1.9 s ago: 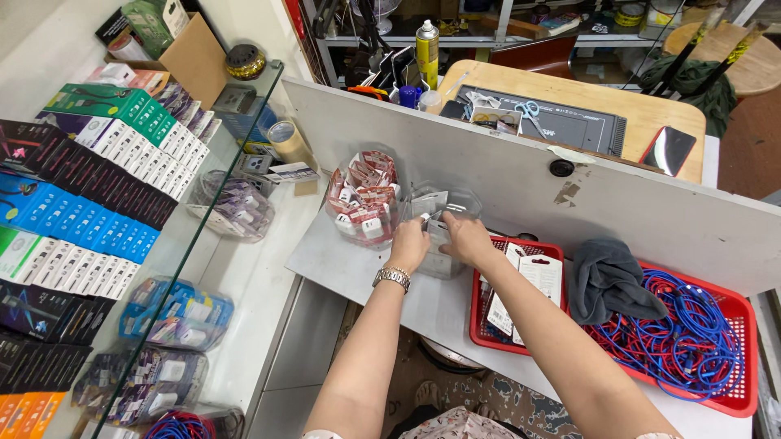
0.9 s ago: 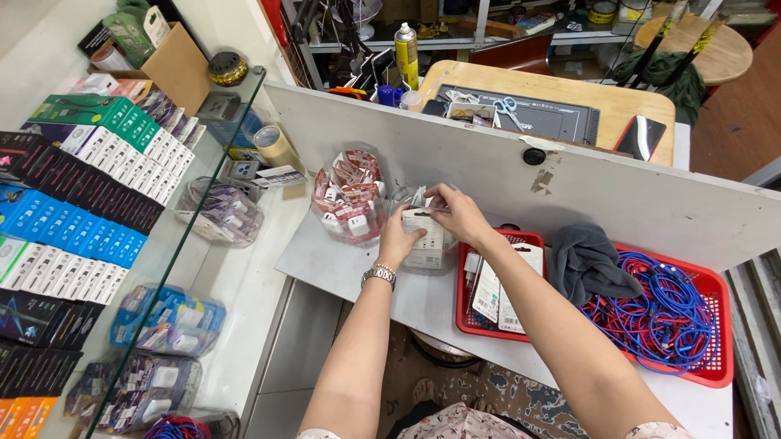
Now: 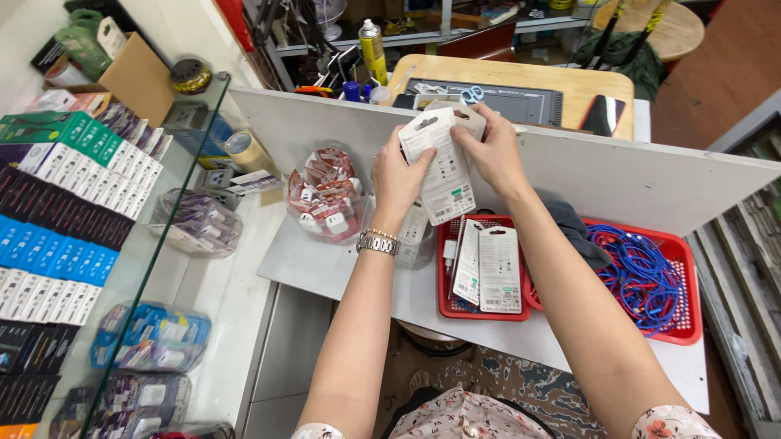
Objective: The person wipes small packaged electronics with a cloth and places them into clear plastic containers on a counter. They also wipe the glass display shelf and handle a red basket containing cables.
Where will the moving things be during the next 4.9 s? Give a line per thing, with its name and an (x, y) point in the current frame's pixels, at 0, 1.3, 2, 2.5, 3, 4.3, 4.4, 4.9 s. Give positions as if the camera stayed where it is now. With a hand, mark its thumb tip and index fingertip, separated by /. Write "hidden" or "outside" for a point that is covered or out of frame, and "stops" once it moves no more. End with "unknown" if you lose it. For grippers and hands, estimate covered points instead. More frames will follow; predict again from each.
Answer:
blue and white charger package: (439, 165) (489, 299) (489, 299) (489, 299) (489, 299) (489, 299) (493, 320) (457, 268)
blue and white charger package: hidden (385, 195) (370, 180) (471, 216) (488, 231) (491, 245) stops
blue and white charger package: (414, 228) (414, 228) (401, 199) (527, 191) (510, 234) (542, 233) (544, 237) (551, 239)
left hand: (434, 151)/(416, 133) (380, 199)/(365, 185) (369, 183)/(369, 179) (454, 169)/(453, 161) (484, 225)/(472, 193) (470, 281)/(464, 289) (479, 294)/(466, 293) (454, 252)/(443, 250)
right hand: (455, 131)/(456, 121) (445, 198)/(441, 185) (418, 179)/(422, 172) (549, 147)/(554, 143) (498, 202)/(510, 190) (483, 282)/(484, 254) (482, 280)/(482, 251) (490, 279)/(468, 243)

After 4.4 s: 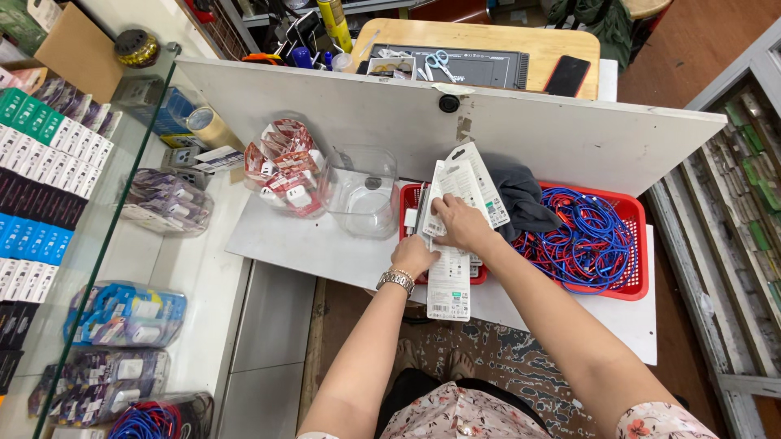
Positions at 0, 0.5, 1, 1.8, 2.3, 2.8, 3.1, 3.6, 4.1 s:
dark grey cloth: (522, 199) (522, 199) (522, 199) (509, 190) (484, 130) (510, 158) (486, 165) (496, 169) (480, 172)
blue and white charger package: (449, 280) (414, 229) (441, 212) (466, 175) (462, 190) (459, 174) (460, 177) (448, 147) (466, 144)
blue and white charger package: (437, 205) (443, 206) (468, 212) (480, 223) stops
blue and white charger package: (471, 188) (475, 187) (487, 197) stops
left hand: (437, 256)/(426, 255) (412, 214)/(401, 212) (433, 168)/(437, 174) (451, 173)/(456, 164) (457, 162)/(466, 154) (444, 168)/(452, 161) (445, 166)/(454, 159) (428, 144)/(435, 135) (458, 155)/(473, 152)
right hand: (438, 241)/(437, 212) (447, 241)/(426, 205) (443, 187)/(451, 177) (515, 204)/(536, 166) (483, 176)/(473, 142) (529, 155)/(533, 133) (480, 151)/(483, 142) (507, 176)/(512, 168) (472, 170)/(493, 140)

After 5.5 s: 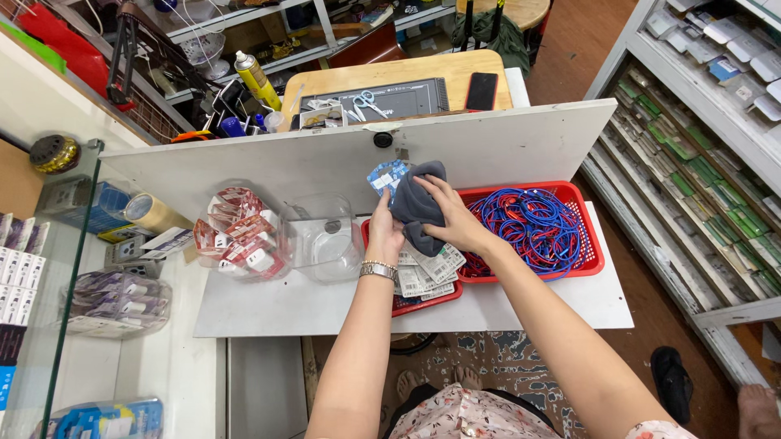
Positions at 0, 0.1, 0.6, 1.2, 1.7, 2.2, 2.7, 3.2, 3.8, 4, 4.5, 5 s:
dark grey cloth: (419, 205) (420, 206) (471, 180) (468, 160) (499, 206) (499, 206) (499, 206) (499, 206) (476, 210) (473, 217) (446, 174) (458, 205)
blue and white charger package: (390, 183) (388, 186) (400, 178) (448, 203) (397, 205) (311, 227) (304, 227) (321, 245) stops
blue and white charger package: (442, 260) (442, 260) (442, 260) (442, 260) (442, 260) (442, 260) (442, 260) (408, 284) (441, 238) (428, 239) (461, 234) (469, 232)
left hand: (386, 189)/(403, 187) (384, 194)/(398, 190) (376, 184)/(388, 181) (427, 198)/(436, 192) (380, 193)/(385, 180) (264, 229)/(270, 222) (291, 223)/(299, 217) (359, 222)/(369, 221) (414, 224)/(416, 214) (386, 209)/(415, 210) (407, 191)/(436, 190) (417, 186)/(442, 185)
right hand: (425, 233)/(415, 179) (430, 234)/(417, 181) (477, 172)/(495, 152) (470, 168)/(484, 140) (407, 165)/(404, 144) (309, 202)/(309, 197) (315, 194)/(313, 189) (410, 264)/(420, 255) (486, 209)/(502, 175) (496, 188)/(501, 182) (444, 215)/(432, 201) (453, 199)/(449, 185)

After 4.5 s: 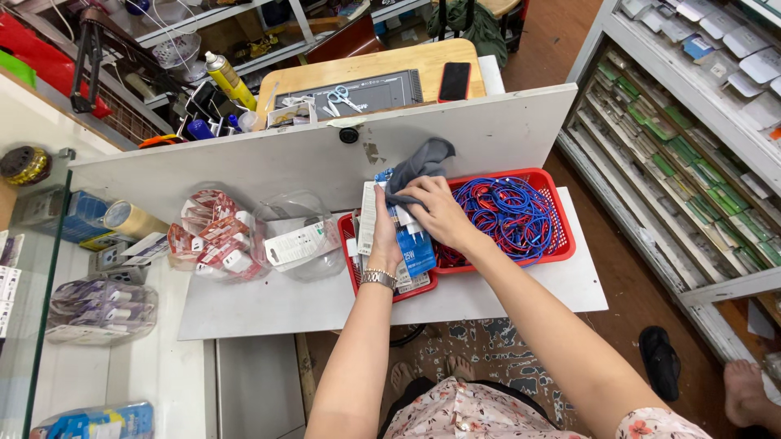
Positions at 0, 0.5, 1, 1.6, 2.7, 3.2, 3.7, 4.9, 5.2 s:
dark grey cloth: (417, 168) (430, 199) (427, 197) (437, 227) (432, 194) (486, 210) stops
blue and white charger package: (300, 245) (300, 245) (300, 245) (300, 245) (300, 245) (300, 245) (310, 246) (271, 245) (267, 245)
blue and white charger package: (410, 228) (414, 224) (399, 209) (380, 200) (373, 192) (369, 207) (299, 182) (273, 231) (276, 231)
left hand: (375, 187)/(406, 184) (383, 181)/(410, 179) (374, 180)/(389, 179) (346, 188)/(363, 180) (345, 193)/(367, 180) (358, 193)/(360, 187) (286, 234)/(286, 235) (250, 219)/(242, 217) (242, 219)/(231, 217)
right hand: (410, 209)/(399, 196) (418, 193)/(414, 179) (418, 199)/(412, 183) (429, 213)/(424, 201) (426, 235)/(411, 216) (382, 177)/(382, 148) (317, 156)/(321, 155) (273, 209)/(270, 199) (280, 216)/(277, 204)

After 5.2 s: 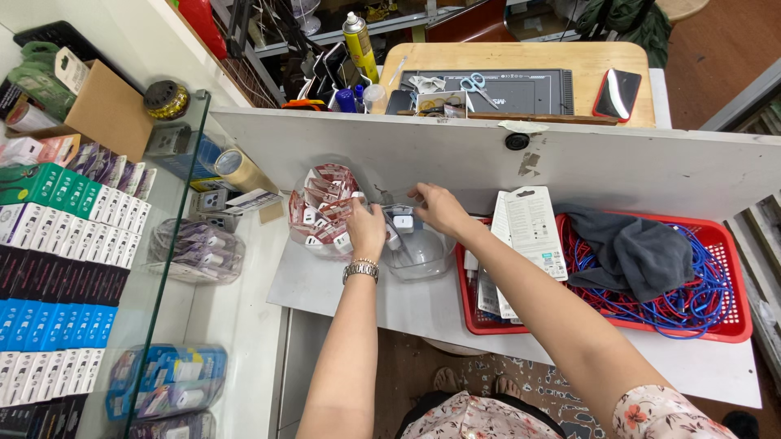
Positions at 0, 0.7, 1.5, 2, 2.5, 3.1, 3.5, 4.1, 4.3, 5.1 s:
dark grey cloth: (632, 254) (632, 254) (632, 254) (632, 254) (594, 244) (563, 223) (570, 231) (563, 217) (560, 225) (556, 276)
blue and white charger package: (389, 234) (389, 233) (401, 205) (392, 198) stops
blue and white charger package: (404, 223) (405, 219) (417, 236) stops
blue and white charger package: (535, 234) (535, 234) (535, 234) (533, 232) (529, 231) (536, 211) (540, 239) (522, 242) (524, 249) (493, 214)
left hand: (374, 203)/(361, 197) (382, 208)/(374, 201) (403, 194)/(402, 192) (543, 220)/(524, 206) (536, 228)/(510, 209) (539, 226)/(538, 210) (536, 260)/(533, 232) (533, 253)/(525, 232) (540, 260)/(529, 226) (505, 216)/(488, 199)
right hand: (415, 209)/(413, 195) (411, 201)/(411, 197) (436, 188)/(433, 177) (554, 239)/(563, 228) (621, 265)/(628, 228) (576, 225)/(573, 205) (581, 209)/(581, 187) (581, 227)/(573, 211) (570, 212)/(564, 186) (554, 238)/(557, 206)

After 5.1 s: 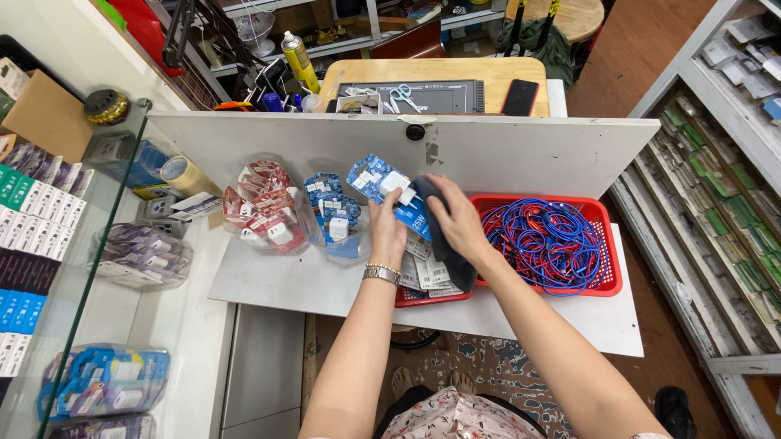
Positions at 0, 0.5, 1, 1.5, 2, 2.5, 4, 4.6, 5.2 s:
dark grey cloth: (447, 241) (467, 230) (446, 257) (492, 217) (492, 217) (492, 217) (468, 206) (444, 219) (422, 221)
blue and white charger package: (339, 226) (339, 226) (339, 226) (339, 226) (318, 203) (313, 223) (329, 224) stops
blue and white charger package: (393, 193) (406, 202) (397, 192) (376, 198) (329, 153) (326, 202) (350, 195) stops
blue and white charger package: (419, 244) (419, 244) (419, 244) (419, 244) (419, 244) (419, 244) (437, 201) (396, 185) (398, 224)
left hand: (397, 191)/(385, 179) (397, 197)/(397, 187) (391, 181)/(379, 173) (372, 199)/(365, 184) (317, 218)/(322, 213) (299, 209)/(298, 203) (420, 216)/(419, 203) (401, 201)/(389, 185) (390, 200)/(414, 205)
right hand: (430, 203)/(431, 176) (465, 189)/(465, 170) (447, 208)/(440, 201) (397, 170)/(396, 157) (355, 132)/(356, 124) (331, 182)/(330, 175) (474, 181)/(484, 175) (436, 190)/(436, 179) (416, 203)/(416, 182)

